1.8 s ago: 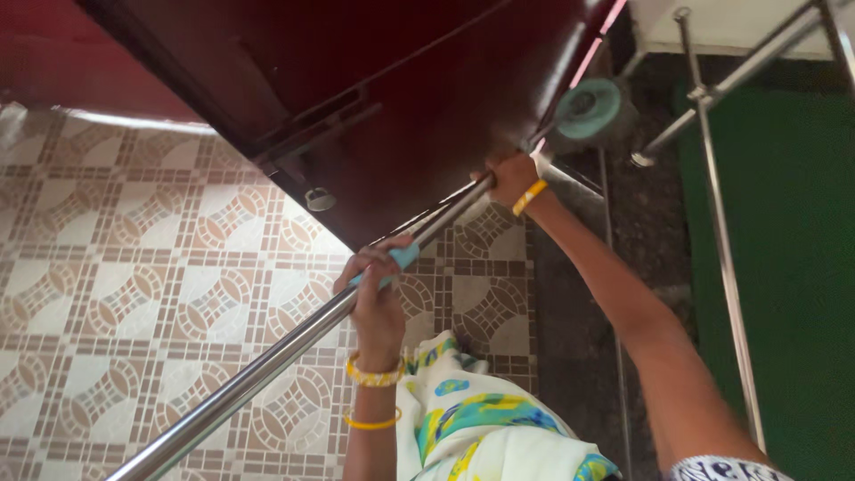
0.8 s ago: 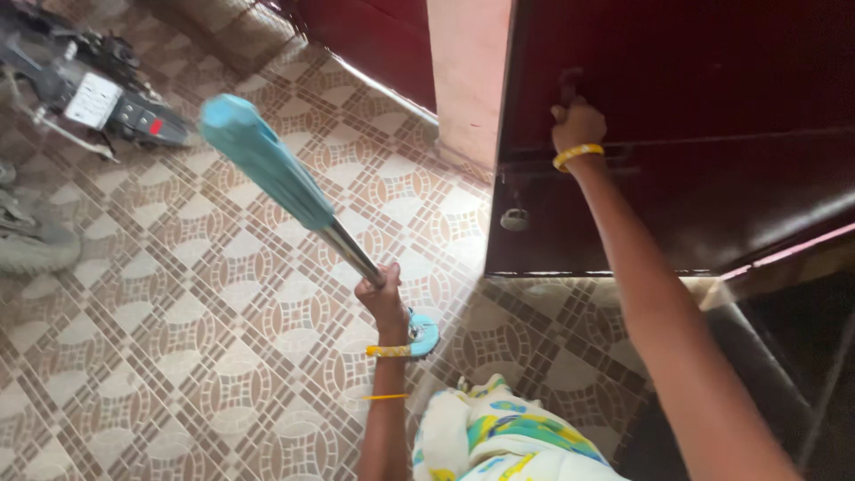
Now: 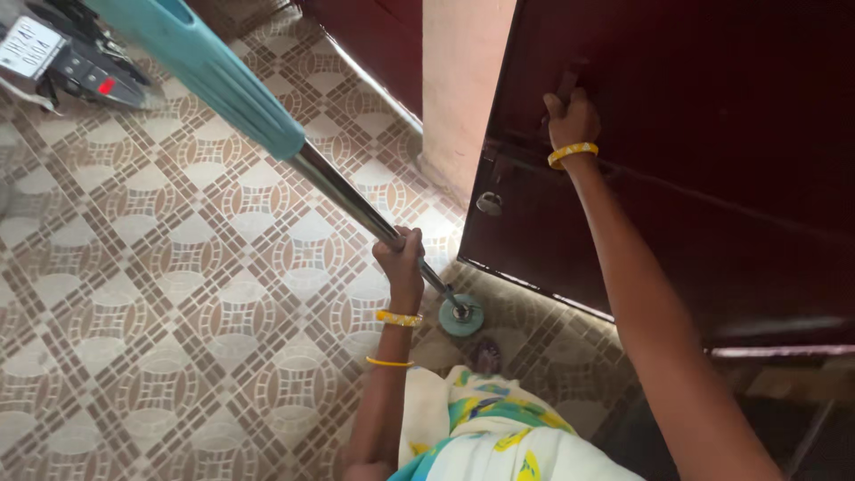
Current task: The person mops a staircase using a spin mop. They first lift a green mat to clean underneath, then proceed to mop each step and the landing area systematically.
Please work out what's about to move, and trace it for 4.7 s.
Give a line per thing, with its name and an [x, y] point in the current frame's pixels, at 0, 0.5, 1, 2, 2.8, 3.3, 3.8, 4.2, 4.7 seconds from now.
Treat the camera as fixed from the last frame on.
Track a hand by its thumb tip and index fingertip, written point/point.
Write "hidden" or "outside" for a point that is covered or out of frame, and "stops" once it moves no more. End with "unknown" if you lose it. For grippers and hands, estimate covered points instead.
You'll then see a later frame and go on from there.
spin mop with steel pole and teal head: [390, 238] [422, 165] [412, 131] [433, 91] [433, 96] [368, 131] [193, 227] [81, 368] outside
dark maroon door: [681, 167] [690, 92] [711, 93] [718, 75] [687, 63] [687, 63] [687, 63] hidden hidden
sliding door bolt: [541, 166] [541, 166] [600, 82] [613, 89] [598, 75] [607, 83] hidden hidden hidden
left hand: [417, 233]/[415, 243] [452, 162]/[448, 169] [439, 137]/[434, 145] [458, 88]/[454, 96] [457, 95]/[452, 103] [393, 123]/[392, 132] [212, 204]/[215, 214] outside/[0, 351] outside
right hand: [548, 98]/[562, 108] [588, 32]/[606, 36] [594, 67]/[605, 83] [604, 84]/[610, 98] [590, 70]/[592, 96] [590, 76]/[595, 102] [325, 227]/[323, 207] [215, 329]/[210, 320] [109, 395]/[106, 393]

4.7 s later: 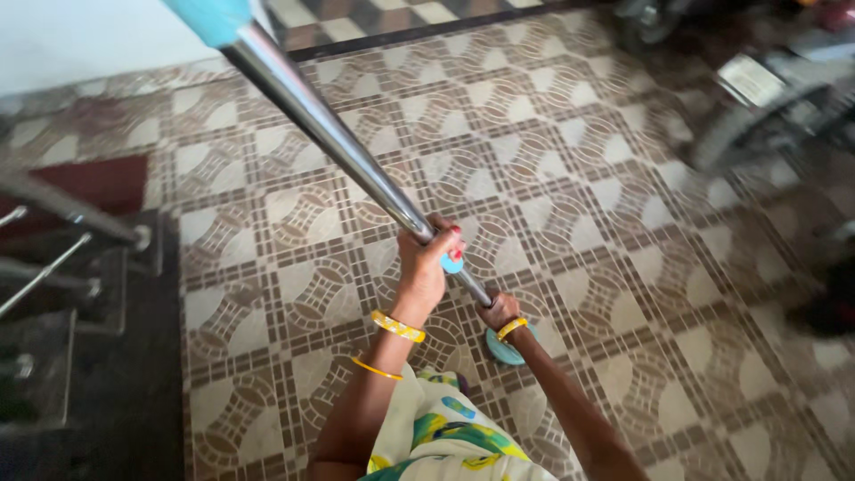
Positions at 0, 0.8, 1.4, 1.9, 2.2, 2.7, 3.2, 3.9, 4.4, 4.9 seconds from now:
spin mop with steel pole and teal head: [434, 243] [224, 171] [178, 59] outside outside outside outside outside outside outside
left hand: [456, 232]/[450, 230] [327, 185]/[321, 175] [255, 63]/[268, 69] [168, 2]/[177, 8] outside/[75, 3] outside outside outside outside outside
right hand: [475, 301]/[479, 296] [340, 206]/[346, 204] [294, 123]/[298, 118] [219, 70]/[216, 63] [161, 76]/[155, 69] [89, 45]/[87, 40] [6, 43]/outside outside outside outside

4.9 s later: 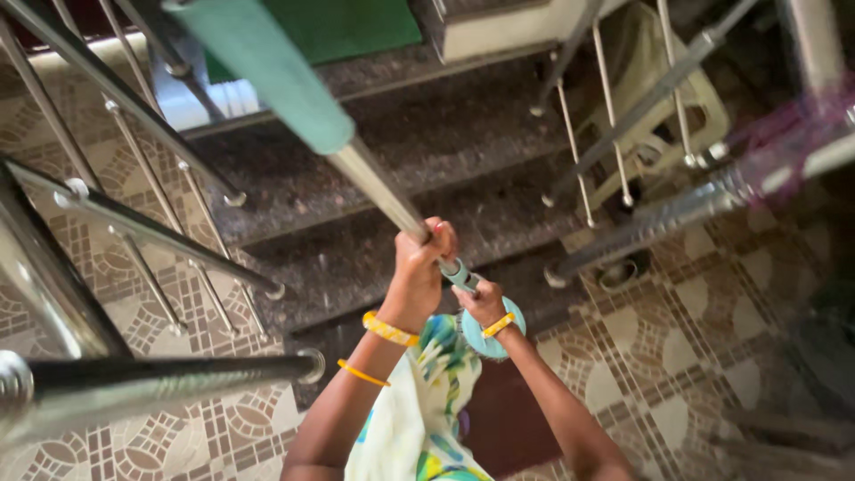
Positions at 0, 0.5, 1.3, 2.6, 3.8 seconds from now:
spin mop with steel pole and teal head: [401, 214] [243, 100] outside outside outside
left hand: [449, 230]/[437, 250] outside/[243, 36] outside outside outside
right hand: [455, 289]/[460, 279] [386, 96]/[389, 96] outside outside outside

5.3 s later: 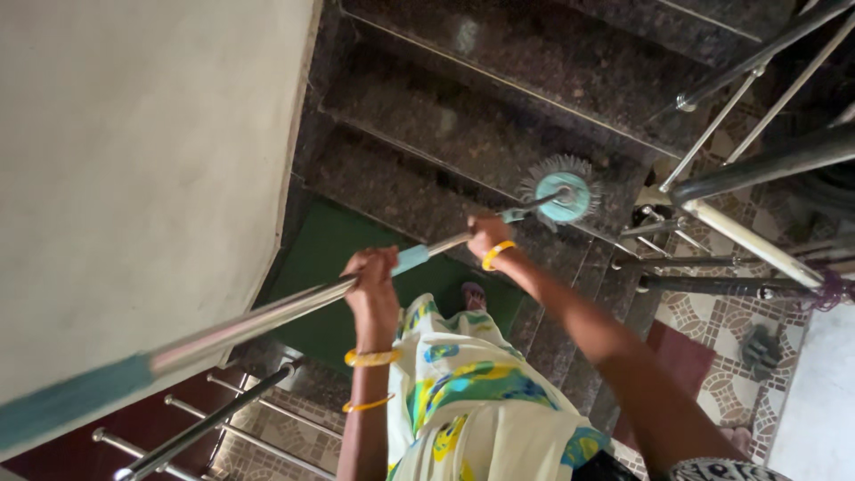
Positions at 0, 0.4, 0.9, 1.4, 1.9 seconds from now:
spin mop with steel pole and teal head: [409, 259] [339, 279] [360, 258] [406, 237] outside
left hand: [378, 256]/[380, 268] [307, 296]/[315, 311] [322, 264]/[327, 280] [357, 238]/[361, 246] outside
right hand: [471, 230]/[471, 226] [377, 215]/[378, 214] [425, 221]/[425, 217] [481, 219]/[480, 210] outside

